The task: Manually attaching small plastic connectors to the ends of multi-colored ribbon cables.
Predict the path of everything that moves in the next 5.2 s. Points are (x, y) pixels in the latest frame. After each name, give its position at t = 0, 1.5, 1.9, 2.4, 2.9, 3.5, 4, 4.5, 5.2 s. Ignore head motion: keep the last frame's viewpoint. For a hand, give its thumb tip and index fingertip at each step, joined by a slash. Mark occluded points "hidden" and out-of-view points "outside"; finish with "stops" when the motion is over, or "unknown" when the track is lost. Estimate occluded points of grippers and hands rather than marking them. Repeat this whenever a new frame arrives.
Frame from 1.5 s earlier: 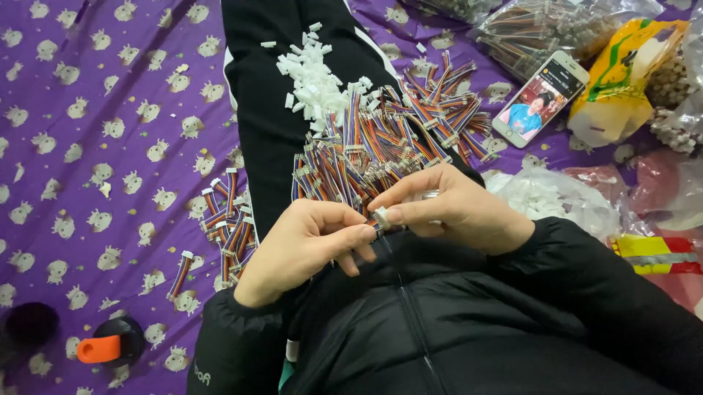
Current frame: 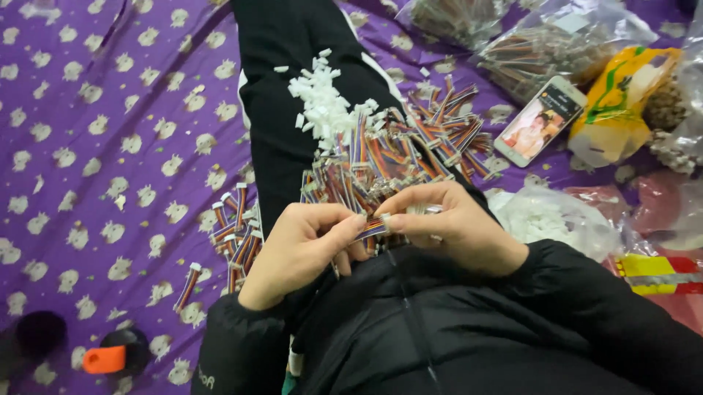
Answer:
multi-colored ribbon cable: hidden hidden hidden hidden hidden hidden (352, 215) (354, 205) (342, 185)
handful of white plastic connectors: (428, 211) (416, 206) (416, 205) (412, 211) (411, 206) hidden hidden (413, 236) hidden
left hand: (358, 223)/(368, 240) (359, 228)/(366, 248) (361, 230)/(368, 250) (360, 229)/(368, 244) (361, 225)/(367, 242) (286, 204)/(288, 205) (356, 232)/(349, 246) (318, 215)/(325, 206) (345, 212)/(350, 202)
right hand: (389, 222)/(383, 213) (384, 222)/(379, 213) (387, 222)/(381, 210) (379, 221)/(373, 210) (384, 219)/(379, 210) (379, 225)/(381, 246) (367, 212)/(385, 250) (370, 221)/(373, 238) (370, 230)/(360, 239)

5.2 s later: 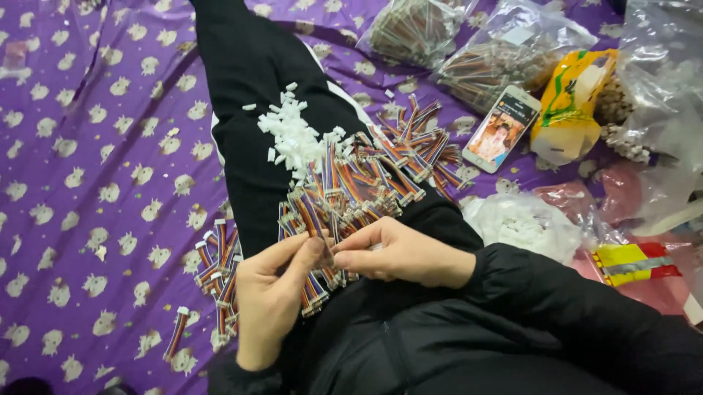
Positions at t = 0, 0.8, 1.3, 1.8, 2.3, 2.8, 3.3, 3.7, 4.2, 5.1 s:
multi-colored ribbon cable: (312, 222) (325, 255) (351, 284) (352, 266) (368, 268) (357, 261) (350, 266) (341, 270) (343, 271) (353, 284)
handful of white plastic connectors: hidden hidden hidden hidden (386, 229) (384, 234) (381, 260) (380, 252) (382, 249) (386, 249)
small white plastic connector: hidden hidden hidden hidden hidden hidden hidden (342, 250) (342, 253) (349, 270)
left hand: (316, 248)/(321, 236) (300, 238)/(319, 224) (348, 260)/(362, 270) (356, 261)/(366, 256) (366, 273)/(380, 267) (355, 263)/(369, 259) (349, 271)/(364, 273) (343, 268)/(356, 272) (343, 273)/(352, 283) (351, 293)/(362, 291)
right hand: (343, 262)/(336, 271) (348, 281)/(355, 289) (345, 254)/(334, 251) (351, 237)/(345, 247) (384, 205)/(342, 195) (373, 213)/(349, 213) (354, 247)/(343, 247) (357, 255)/(342, 247) (355, 254)/(343, 251) (360, 274)/(345, 274)

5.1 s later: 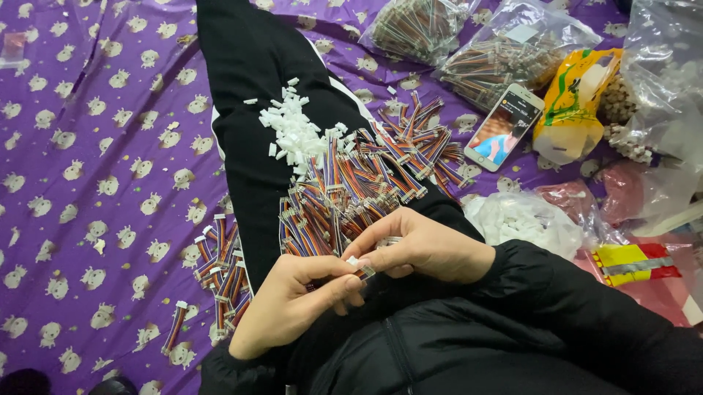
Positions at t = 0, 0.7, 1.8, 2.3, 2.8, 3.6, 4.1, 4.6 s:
multi-colored ribbon cable: (356, 275) (355, 264) (345, 260) (334, 260) (342, 255) (340, 255) hidden hidden
handful of white plastic connectors: (390, 241) (402, 249) (392, 233) (388, 231) (389, 231) (382, 231) (400, 232) hidden
small white plastic connector: (353, 261) (366, 246) (355, 246) (352, 240) (354, 240) (348, 240) hidden hidden
left hand: (354, 285)/(365, 283) (348, 271)/(355, 280) (344, 265)/(349, 272) (330, 246)/(338, 264) (333, 260)/(346, 269) (333, 252)/(336, 274) (266, 253)/(262, 242) (318, 275)/(319, 268)
right hand: (364, 265)/(348, 266) (372, 252)/(363, 245) (357, 253)/(351, 239) (357, 247)/(351, 235) (359, 247)/(352, 234) (352, 245)/(348, 234) (364, 202)/(359, 204) (355, 237)/(350, 246)

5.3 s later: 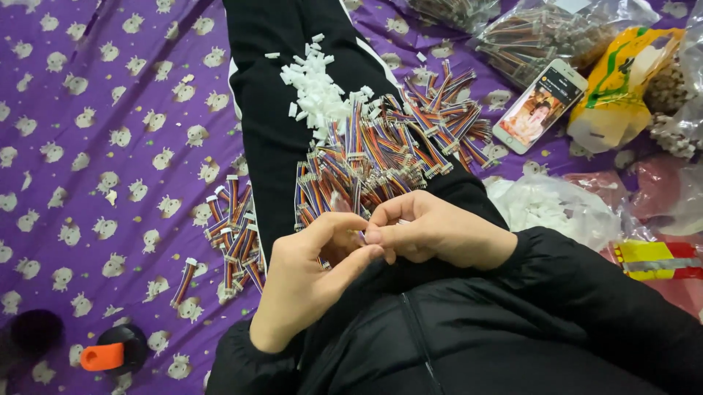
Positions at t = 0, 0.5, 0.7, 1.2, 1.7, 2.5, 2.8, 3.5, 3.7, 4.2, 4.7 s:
multi-colored ribbon cable: (346, 214) (364, 196) (372, 202) (346, 215) (348, 223) (383, 231) (391, 233) (393, 236) (393, 232) (382, 226) (375, 243)
handful of white plastic connectors: hidden hidden (407, 232) hidden hidden hidden (411, 200) (414, 217) (415, 213) (415, 225) (423, 215)
small white plastic connector: hidden hidden hidden hidden hidden hidden hidden hidden hidden (369, 201) (382, 226)
left hand: (374, 254)/(367, 230) (374, 251)/(372, 218) (372, 245)/(381, 215) (359, 218)/(374, 209) (331, 206)/(355, 199) (377, 229)/(385, 222) (393, 241)/(404, 237) (390, 244)/(402, 245) (394, 242)/(403, 237) (380, 233)/(391, 232) (369, 252)/(377, 261)
right hand: (374, 235)/(378, 244) (378, 233)/(381, 246) (374, 247)/(383, 266) (378, 255)/(373, 261) (384, 247)/(365, 247) (396, 186)/(387, 198) (417, 178)/(371, 166) (390, 196)/(369, 190) (385, 199)/(367, 182) (380, 201)/(368, 203) (394, 234)/(376, 224)

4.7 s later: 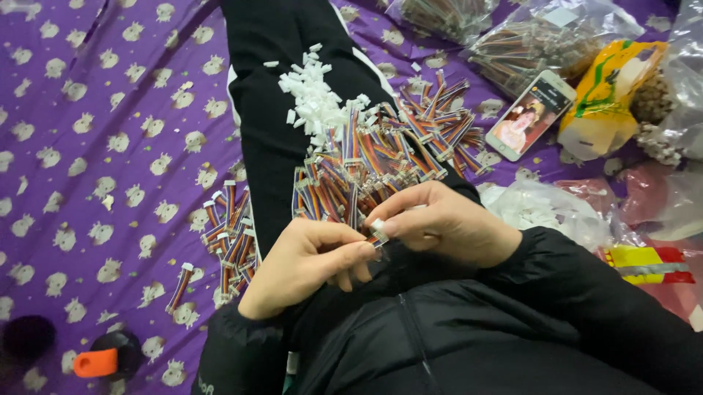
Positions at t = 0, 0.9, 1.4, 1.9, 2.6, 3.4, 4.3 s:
multi-colored ribbon cable: (371, 241) (369, 239) (369, 238) (363, 233) (354, 228) stops
handful of white plastic connectors: (417, 214) (421, 215) (417, 210) (409, 210) (406, 211) stops
small white plastic connector: (378, 225) (376, 224) (376, 224) (368, 219) stops
left hand: (365, 249)/(373, 258) (361, 247)/(367, 252) (361, 245)/(370, 251) (356, 237)/(362, 243) (341, 234)/(354, 244) (350, 230)/(355, 245) (351, 228)/(348, 245)
right hand: (389, 232)/(372, 223) (387, 233)/(378, 222) (386, 231)/(378, 221) (375, 226)/(369, 213) (372, 225)/(370, 213) (370, 223)/(368, 212) (366, 224)/(365, 215)

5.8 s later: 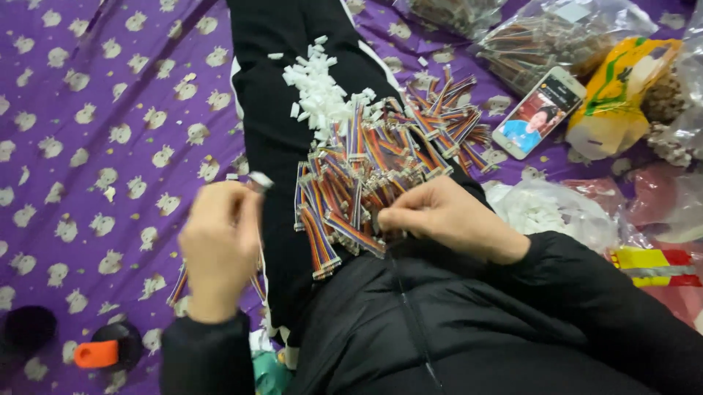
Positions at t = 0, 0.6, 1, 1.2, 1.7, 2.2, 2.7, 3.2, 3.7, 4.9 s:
multi-colored ribbon cable: hidden (346, 226) (347, 192) (348, 200) (355, 235) (382, 229) (375, 227) (370, 226) (371, 238) (377, 238)
handful of white plastic connectors: hidden (408, 240) hidden hidden hidden hidden (410, 214) (415, 229) (421, 239) hidden
small white plastic connector: hidden hidden hidden hidden hidden hidden hidden (375, 214) (373, 229) (378, 232)
left hand: (253, 200)/(250, 195) (350, 230)/(367, 223) (379, 219)/(390, 213) (358, 199)/(374, 194) (359, 214)/(374, 206) (378, 225)/(388, 229) (376, 228)/(387, 227) (371, 229)/(385, 229) (370, 245)/(380, 251) (368, 247)/(379, 248)
right hand: (386, 220)/(385, 234) (378, 225)/(375, 256) (375, 239)/(395, 258) (371, 246)/(392, 264) (391, 230)/(397, 249) (382, 195)/(372, 202) (389, 196)/(375, 189) (380, 210)/(369, 204) (383, 234)/(369, 222) (391, 243)/(374, 232)

